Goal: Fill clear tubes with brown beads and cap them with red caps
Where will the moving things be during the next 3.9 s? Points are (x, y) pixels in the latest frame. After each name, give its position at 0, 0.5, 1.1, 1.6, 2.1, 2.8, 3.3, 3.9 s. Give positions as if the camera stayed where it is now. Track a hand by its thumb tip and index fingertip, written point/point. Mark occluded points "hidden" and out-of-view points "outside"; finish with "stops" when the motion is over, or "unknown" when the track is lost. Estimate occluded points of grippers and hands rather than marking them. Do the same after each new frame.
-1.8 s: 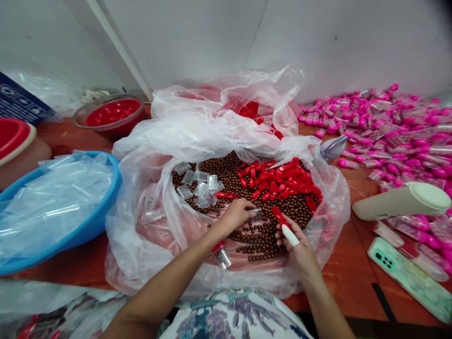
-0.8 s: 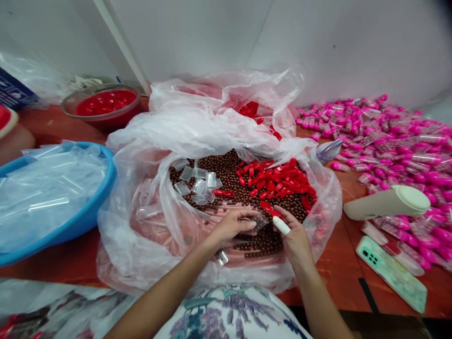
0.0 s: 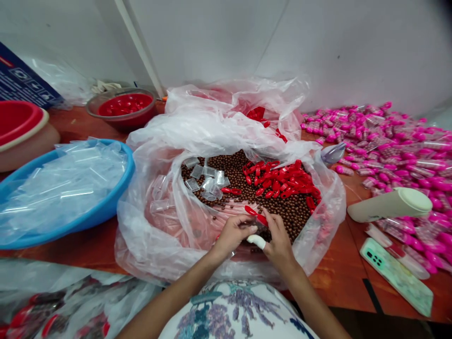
clear plastic tube: (259, 229) (260, 233) (260, 233) (257, 236) (256, 235) (254, 234) (246, 248) (245, 245)
red plastic cap: (257, 216) (256, 216) (256, 217) (255, 219) (254, 217) (252, 219) (248, 230) (249, 229)
left hand: (260, 230)/(259, 222) (263, 235)/(263, 224) (263, 237)/(263, 225) (259, 234)/(257, 224) (256, 230)/(258, 220) (254, 232)/(253, 220) (246, 221)/(258, 223) (248, 229)/(253, 225)
right hand: (261, 233)/(263, 210) (271, 229)/(263, 217) (270, 227)/(261, 217) (250, 245)/(257, 216) (266, 227)/(258, 218) (249, 243)/(257, 218) (248, 254)/(249, 231) (244, 252)/(254, 221)

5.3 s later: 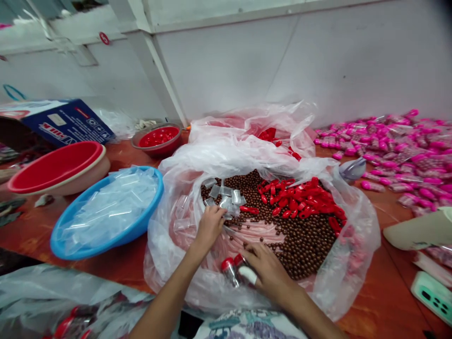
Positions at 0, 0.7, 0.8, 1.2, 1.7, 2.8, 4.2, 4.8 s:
clear plastic tube: hidden (245, 220) (248, 215) (257, 216) (272, 227) (285, 241) (264, 259) (267, 263)
red plastic cap: hidden (277, 204) (290, 215) (302, 243) (305, 248) (293, 235) (273, 249) (269, 250)
left hand: (224, 218)/(230, 211) (243, 219)/(245, 212) (246, 216)/(249, 210) (254, 215)/(256, 208) (268, 225)/(271, 218) (289, 249)/(287, 234) (265, 237)/(275, 239) (264, 236)/(274, 267)
right hand: (248, 271)/(239, 251) (276, 212)/(274, 204) (290, 221)/(290, 213) (304, 248)/(309, 232) (305, 250)/(314, 239) (305, 253)/(295, 233) (304, 240)/(291, 231) (275, 252)/(266, 242)

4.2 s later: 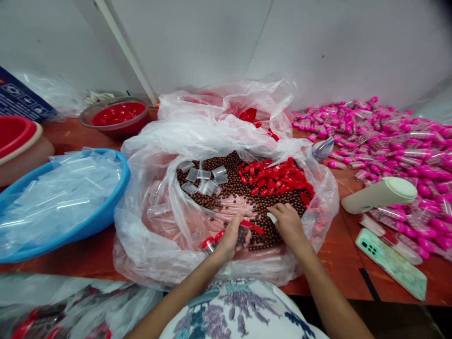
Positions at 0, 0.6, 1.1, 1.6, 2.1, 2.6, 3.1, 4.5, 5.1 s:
clear plastic tube: (242, 235) (244, 238) (243, 239) (243, 238) (246, 237) (239, 240) (210, 256) (220, 251) (220, 251)
red plastic cap: (250, 226) (247, 227) (250, 228) (249, 225) (248, 224) (241, 229) (210, 242) (212, 239) hidden
clear plastic tube: hidden hidden hidden hidden hidden hidden (221, 177) (248, 203) (262, 212)
red plastic cap: hidden hidden hidden hidden hidden hidden hidden (282, 204) (281, 214)
left hand: (242, 215)/(252, 216) (241, 214)/(251, 241) (246, 219)/(254, 222) (241, 212)/(258, 224) (241, 212)/(255, 232) (236, 220)/(246, 232) (222, 183)/(224, 177) (251, 202)/(249, 198) (263, 210)/(262, 205)
right hand: (278, 215)/(267, 208) (251, 228)/(243, 220) (256, 234)/(252, 219) (263, 226)/(263, 214) (242, 246)/(248, 216) (240, 247)/(240, 222) (217, 269)/(211, 238) (285, 203)/(287, 199) (292, 216)/(294, 211)

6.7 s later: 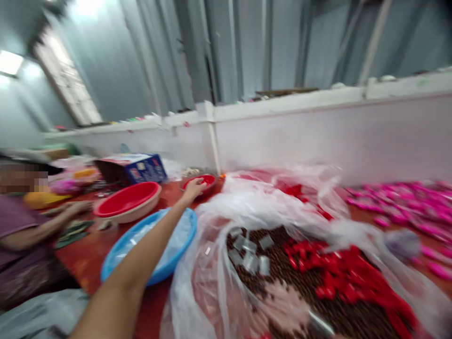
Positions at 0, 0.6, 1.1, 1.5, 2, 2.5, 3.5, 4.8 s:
clear plastic tube: (321, 325) (321, 325) (325, 322) (327, 322) (327, 325) (321, 331) outside (294, 338)
red plastic cap: hidden (324, 286) (380, 327) (366, 336) (360, 328) (338, 327) (311, 333) (295, 318)
left hand: (207, 182)/(206, 181) (306, 312)/(312, 310) (327, 333)/(326, 320) (330, 329)/(327, 321) (330, 328)/(329, 316) (324, 334)/(326, 323) (315, 313)/(320, 314) unknown
right hand: (314, 301)/(313, 285) (340, 292)/(324, 281) (387, 320)/(387, 311) outside (369, 338)/(364, 320) outside/(343, 317) outside/(313, 319) outside/(301, 308)

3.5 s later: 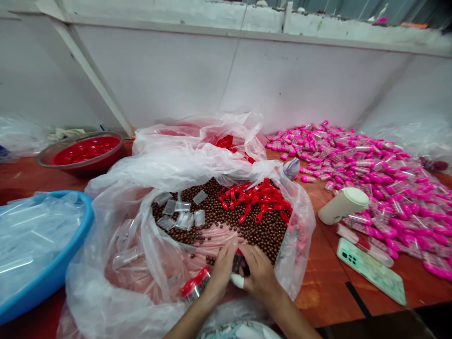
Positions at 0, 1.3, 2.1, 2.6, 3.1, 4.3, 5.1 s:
clear plastic tube: (237, 266) (225, 264) (218, 280) (214, 295) stops
red plastic cap: (238, 252) (225, 250) (218, 263) (203, 277) stops
clear plastic tube: hidden hidden hidden (206, 220) (214, 227) (243, 234) (236, 247)
red plastic cap: hidden hidden hidden hidden (242, 217) (263, 238) (260, 243)
right hand: (242, 269)/(237, 247) (227, 277)/(227, 246) (218, 296)/(217, 260) (239, 220)/(228, 210) (245, 216)/(241, 206) (274, 240)/(276, 234) (272, 246)/(269, 236)

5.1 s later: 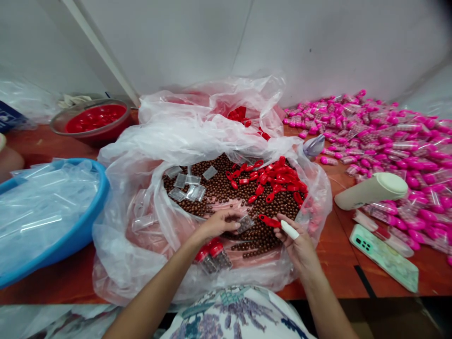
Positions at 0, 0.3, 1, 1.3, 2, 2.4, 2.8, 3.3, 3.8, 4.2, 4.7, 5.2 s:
clear plastic tube: (245, 223) (252, 227) (252, 230) (250, 230) (233, 231) (235, 234) (241, 241) (240, 243) (243, 241) (244, 243) (238, 233) (244, 242)
red plastic cap: (269, 221) (261, 219) (257, 220) (254, 218) (243, 222) (245, 225) (246, 230) (244, 231) (247, 230) (249, 233) (248, 223) (248, 228)
left hand: (243, 227)/(247, 218) (251, 233)/(254, 221) (252, 235)/(252, 223) (247, 224)/(251, 221) (232, 211)/(241, 216) (234, 214)/(246, 221) (240, 218)/(252, 228) (239, 217)/(250, 224) (242, 217)/(254, 221) (245, 217)/(255, 220) (232, 209)/(247, 207) (243, 216)/(254, 220)
right hand: (282, 225)/(280, 216) (269, 228)/(266, 217) (252, 242)/(255, 214) (252, 240)/(253, 216) (261, 232)/(250, 227) (262, 222)/(255, 216) (250, 226)/(243, 217) (253, 232)/(240, 217) (252, 228)/(249, 208) (251, 226)/(250, 219) (266, 235)/(260, 235) (240, 250)/(249, 220)

